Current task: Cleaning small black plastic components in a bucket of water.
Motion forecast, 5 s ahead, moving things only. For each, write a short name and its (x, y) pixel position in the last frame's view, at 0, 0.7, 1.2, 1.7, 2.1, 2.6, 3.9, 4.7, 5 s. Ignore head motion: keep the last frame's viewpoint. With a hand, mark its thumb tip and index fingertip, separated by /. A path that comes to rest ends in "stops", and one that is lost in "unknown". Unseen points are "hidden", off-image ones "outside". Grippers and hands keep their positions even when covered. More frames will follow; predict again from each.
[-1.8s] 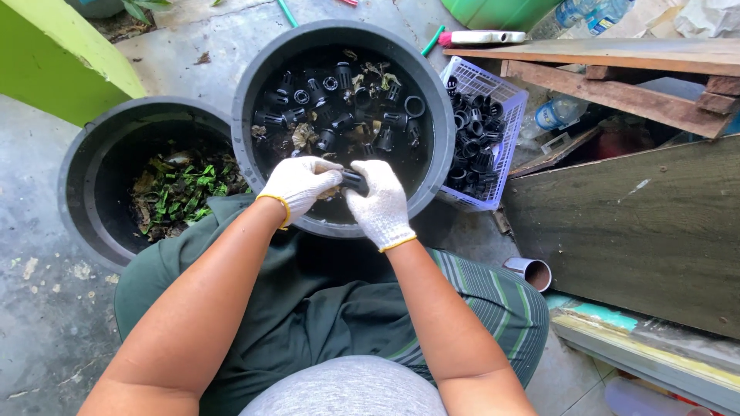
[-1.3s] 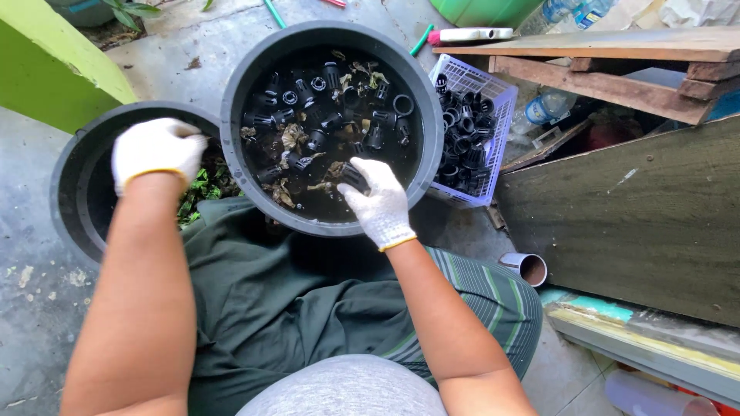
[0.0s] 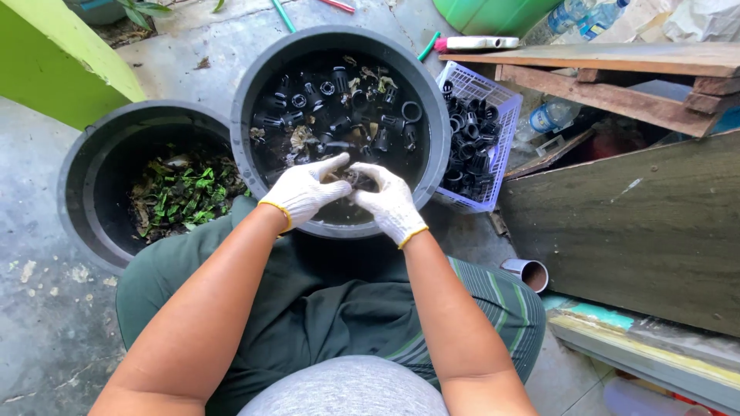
black slotted plastic net pot: (356, 179) (357, 187) (354, 182) (352, 176) (348, 186) (352, 187) (343, 172) (337, 172) (336, 175)
left hand: (346, 186)/(342, 152) (326, 165)/(323, 165) (218, 163)/(178, 134) (331, 177)/(327, 150) (332, 188)/(331, 178) (257, 153)/(257, 153) (340, 187)/(344, 147) (331, 188)/(339, 147) (333, 193)/(351, 155)
right hand: (350, 193)/(353, 169) (348, 201)/(349, 178) (364, 197)/(372, 196) (341, 188)/(354, 164) (337, 199)/(346, 173) (344, 202)/(348, 176) (338, 211)/(355, 147) (350, 207)/(348, 182) (348, 210)/(338, 173)

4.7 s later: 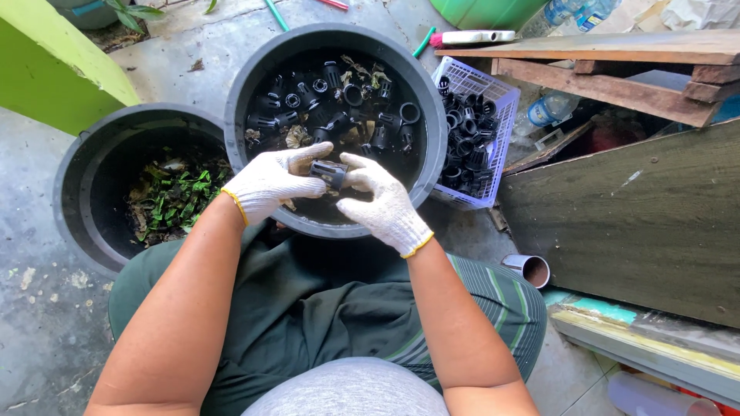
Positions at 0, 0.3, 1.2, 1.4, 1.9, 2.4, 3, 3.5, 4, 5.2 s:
black slotted plastic net pot: (328, 173) (327, 176) (326, 175) (326, 182) (322, 174) (320, 175) (317, 167) (306, 165) (324, 170) (347, 167)
left hand: (322, 189)/(330, 148) (324, 195)/(342, 155) (320, 192)/(333, 152) (320, 194)/(335, 157) (314, 189)/(330, 154) (314, 189)/(329, 154) (311, 176)/(308, 146) (314, 174)/(316, 149) (319, 179)/(322, 153) (316, 156)/(312, 161)
right hand: (343, 208)/(340, 183) (340, 212)/(328, 175) (339, 202)/(333, 172) (341, 202)/(335, 170) (338, 203)/(335, 184) (335, 197)/(329, 168) (332, 163)/(329, 146) (290, 149)/(300, 130) (357, 156)/(348, 166) (361, 169)/(359, 174)

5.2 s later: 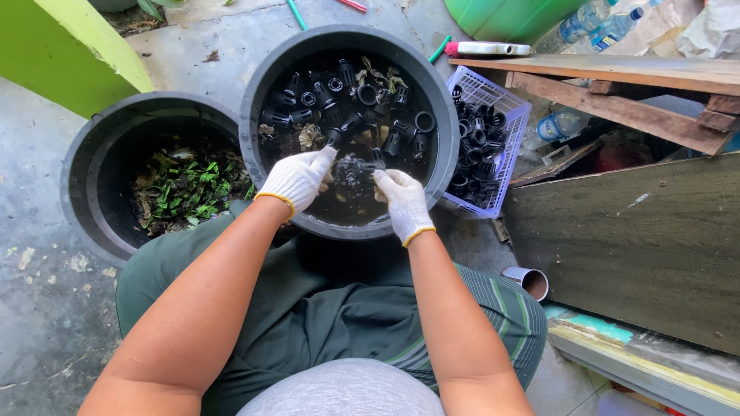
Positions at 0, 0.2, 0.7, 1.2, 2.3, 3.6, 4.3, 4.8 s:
black slotted plastic net pot: (363, 169) (353, 169) (344, 181) (354, 183) (368, 170) (370, 167) (368, 163) (365, 160)
left hand: (337, 156)/(330, 160) (338, 154)/(348, 174) (352, 181)/(357, 167) (355, 175)/(359, 163) (358, 184)/(362, 135) (359, 180)/(363, 145) (361, 178)/(358, 146) (358, 173)/(352, 146)
right hand: (378, 172)/(375, 176) (365, 176)/(362, 166) (360, 169)/(353, 157) (367, 168)/(358, 155) (401, 156)/(371, 157) (415, 157)/(387, 161) (378, 178)/(379, 179) (369, 179)/(373, 172)

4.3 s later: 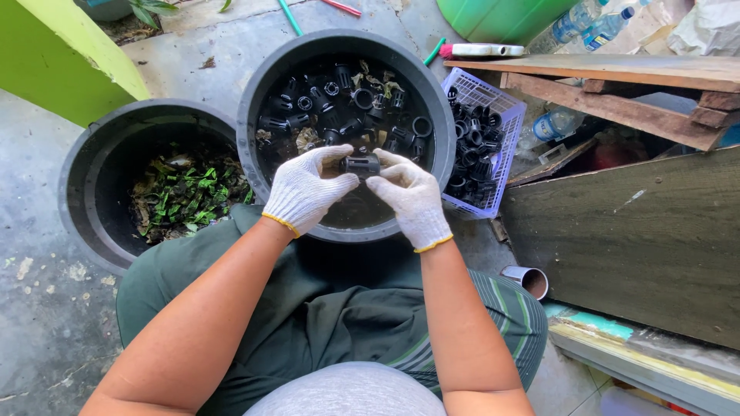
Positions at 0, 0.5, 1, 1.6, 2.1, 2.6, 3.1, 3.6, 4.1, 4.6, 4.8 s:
black slotted plastic net pot: (362, 165) (359, 162) (361, 170) (359, 175) (359, 170) (358, 166) (360, 177) (364, 175) (362, 170) (346, 183) (351, 188)
left hand: (356, 181)/(352, 148) (353, 176)/(346, 149) (354, 185)/(354, 154) (362, 194)/(356, 153) (362, 189)/(357, 155) (353, 179)/(356, 148) (362, 191)/(360, 152) (354, 186)/(368, 163) (362, 185)/(352, 152) (344, 164)/(346, 165) (345, 164)/(353, 162)
right hand: (372, 180)/(373, 181) (363, 181)/(368, 174) (364, 182)/(367, 182) (371, 179)/(368, 182) (372, 173)/(371, 178) (395, 163)/(372, 166) (373, 165)/(367, 174) (423, 155)/(398, 171) (371, 178)/(369, 175) (354, 202)/(351, 189) (355, 201)/(354, 189)

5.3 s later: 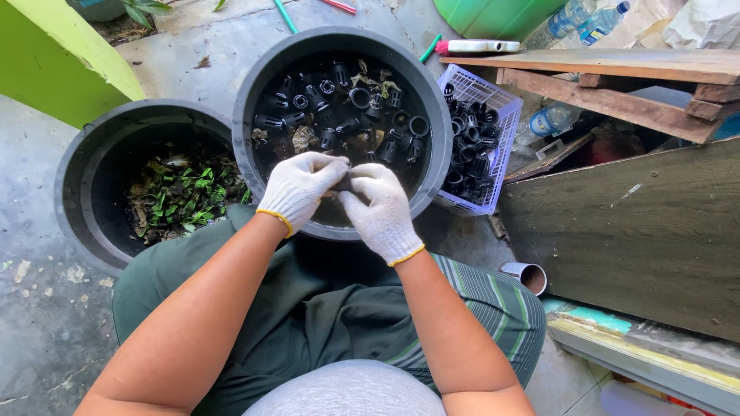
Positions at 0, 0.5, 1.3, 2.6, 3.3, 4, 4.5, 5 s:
black slotted plastic net pot: (342, 181) (330, 181) (353, 178) (471, 161) hidden hidden hidden hidden
black slotted plastic net pot: (419, 126) (419, 126) (419, 126) (419, 126) (419, 126) (416, 116) (419, 119) (367, 140)
left hand: (343, 167)/(346, 164) (331, 155)/(333, 162) (337, 158)/(343, 164) (307, 145)/(301, 137) (308, 146)/(304, 138) (317, 145)/(315, 138) (323, 150)/(321, 145) (333, 157)/(330, 159)
right hand: (343, 199)/(344, 190) (341, 199)/(341, 188) (368, 181)/(357, 180) (479, 162)/(473, 169) (387, 177)/(396, 175) (407, 132)/(417, 139) (418, 139)/(418, 144) (384, 156)/(378, 156)

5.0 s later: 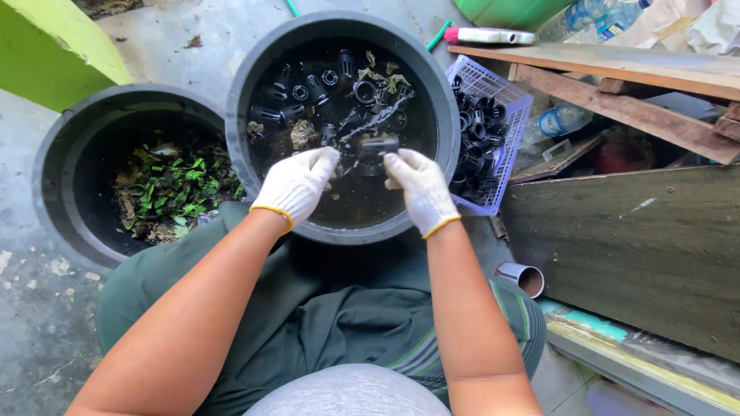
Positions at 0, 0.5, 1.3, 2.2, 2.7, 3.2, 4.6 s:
black slotted plastic net pot: (378, 148) (357, 169) (353, 175) (358, 181) (364, 185) stops
left hand: (337, 157)/(334, 158) (348, 172)/(351, 155) (349, 170)/(355, 164) (361, 182)/(359, 169) (352, 165)/(359, 170) (352, 166)/(366, 172) (357, 177)/(364, 181)
right hand: (390, 156)/(384, 155) (358, 169)/(350, 157) (363, 168)/(360, 150) (373, 167)/(353, 162) (381, 162)/(354, 164) (383, 161)/(359, 167) (392, 172)/(373, 177)

